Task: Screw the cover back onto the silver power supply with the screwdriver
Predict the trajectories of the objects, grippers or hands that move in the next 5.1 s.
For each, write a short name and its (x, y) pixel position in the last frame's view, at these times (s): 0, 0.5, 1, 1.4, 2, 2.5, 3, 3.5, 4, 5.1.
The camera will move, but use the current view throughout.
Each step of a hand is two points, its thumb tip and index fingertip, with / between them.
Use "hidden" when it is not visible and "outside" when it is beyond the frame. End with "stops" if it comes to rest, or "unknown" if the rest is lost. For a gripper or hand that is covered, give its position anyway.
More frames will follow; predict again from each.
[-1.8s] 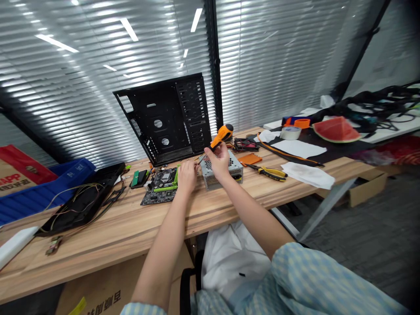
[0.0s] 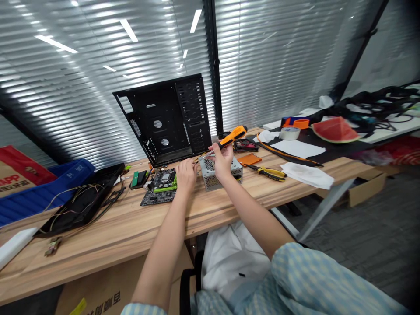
orange and black screwdriver: (226, 140) (225, 140) (225, 140) (224, 140) (262, 128) (308, 126) (292, 125) (276, 126) (263, 129) (242, 130)
left hand: (197, 164)/(194, 163) (197, 165)/(195, 164) (195, 164)/(193, 162) (194, 162)/(189, 158) (205, 171)/(202, 163) (208, 174)/(205, 168) (209, 176)/(204, 169) (208, 176)/(205, 169) (209, 176)/(205, 170) (215, 175)/(212, 170)
right hand: (214, 143)/(220, 142) (212, 144)/(219, 143) (211, 144)/(217, 142) (211, 143)/(217, 142) (251, 127)/(253, 126) (299, 123)/(296, 125) (281, 127)/(279, 127) (263, 131)/(264, 129) (254, 134)/(255, 131) (236, 138)/(234, 133)

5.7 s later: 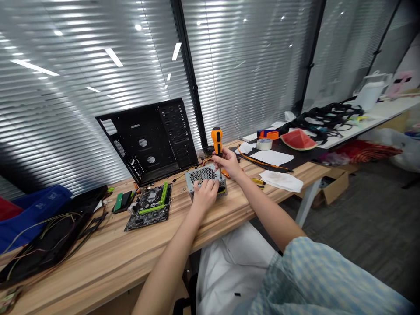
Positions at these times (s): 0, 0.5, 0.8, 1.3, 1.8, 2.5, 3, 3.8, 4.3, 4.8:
right hand: (212, 156)/(215, 154) (207, 152)/(212, 147) (217, 141)/(213, 145) (206, 150)/(214, 126) (219, 131)/(218, 126) (211, 134)/(210, 127) (208, 136)/(213, 127) (208, 133)/(201, 131) (208, 134)/(202, 125) (207, 136)/(204, 128)

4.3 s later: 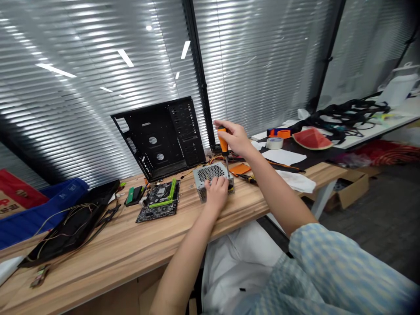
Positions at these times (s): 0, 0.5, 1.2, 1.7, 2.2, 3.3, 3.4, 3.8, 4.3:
right hand: (217, 132)/(211, 123) (215, 134)/(213, 126) (220, 132)/(220, 130) (217, 133)/(218, 128) (215, 135)/(221, 121) (226, 131)/(219, 133) (219, 135)/(218, 132) (214, 136)/(220, 125) (218, 137)/(226, 126)

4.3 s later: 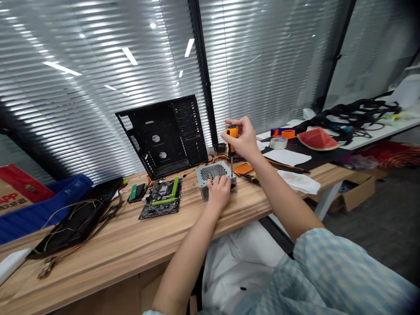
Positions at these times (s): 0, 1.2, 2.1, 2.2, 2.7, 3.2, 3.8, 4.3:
orange and black screwdriver: (232, 146) (228, 153) (230, 153) stops
right hand: (222, 135)/(231, 125) (225, 136)/(220, 131) (221, 139)/(230, 133) (222, 140)/(232, 132) (213, 140)/(220, 136) (218, 137)/(223, 137) stops

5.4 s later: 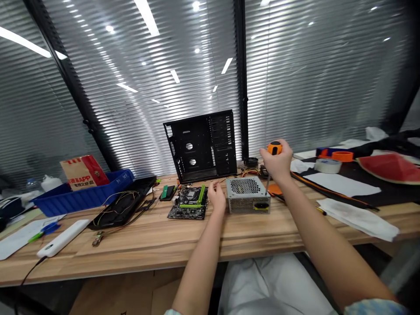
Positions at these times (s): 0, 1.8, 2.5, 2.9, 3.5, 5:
left hand: (217, 184)/(219, 182) (226, 186)/(225, 183) (230, 185)/(232, 183) (209, 189)/(211, 185) (217, 194)/(217, 195) (221, 196)/(222, 196)
right hand: (262, 150)/(270, 149) (262, 146)/(267, 144) (254, 150)/(260, 149) (254, 151)/(261, 149) stops

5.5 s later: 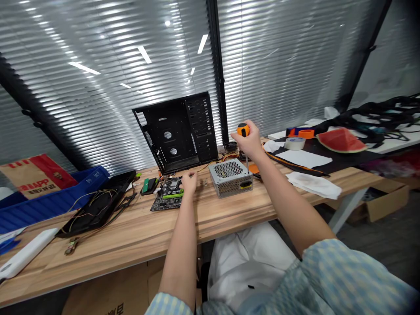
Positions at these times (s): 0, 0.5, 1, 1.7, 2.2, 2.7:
orange and black screwdriver: (245, 142) (249, 132) (236, 142) (233, 144) (225, 149) (225, 148)
left hand: (196, 174)/(196, 174) (205, 170)/(206, 170) (213, 172)/(214, 172) stops
right hand: (231, 134)/(242, 132) (234, 118)/(244, 119) (229, 128)/(236, 133) (224, 133)/(231, 137) (213, 142)/(223, 141) (214, 143)/(223, 141)

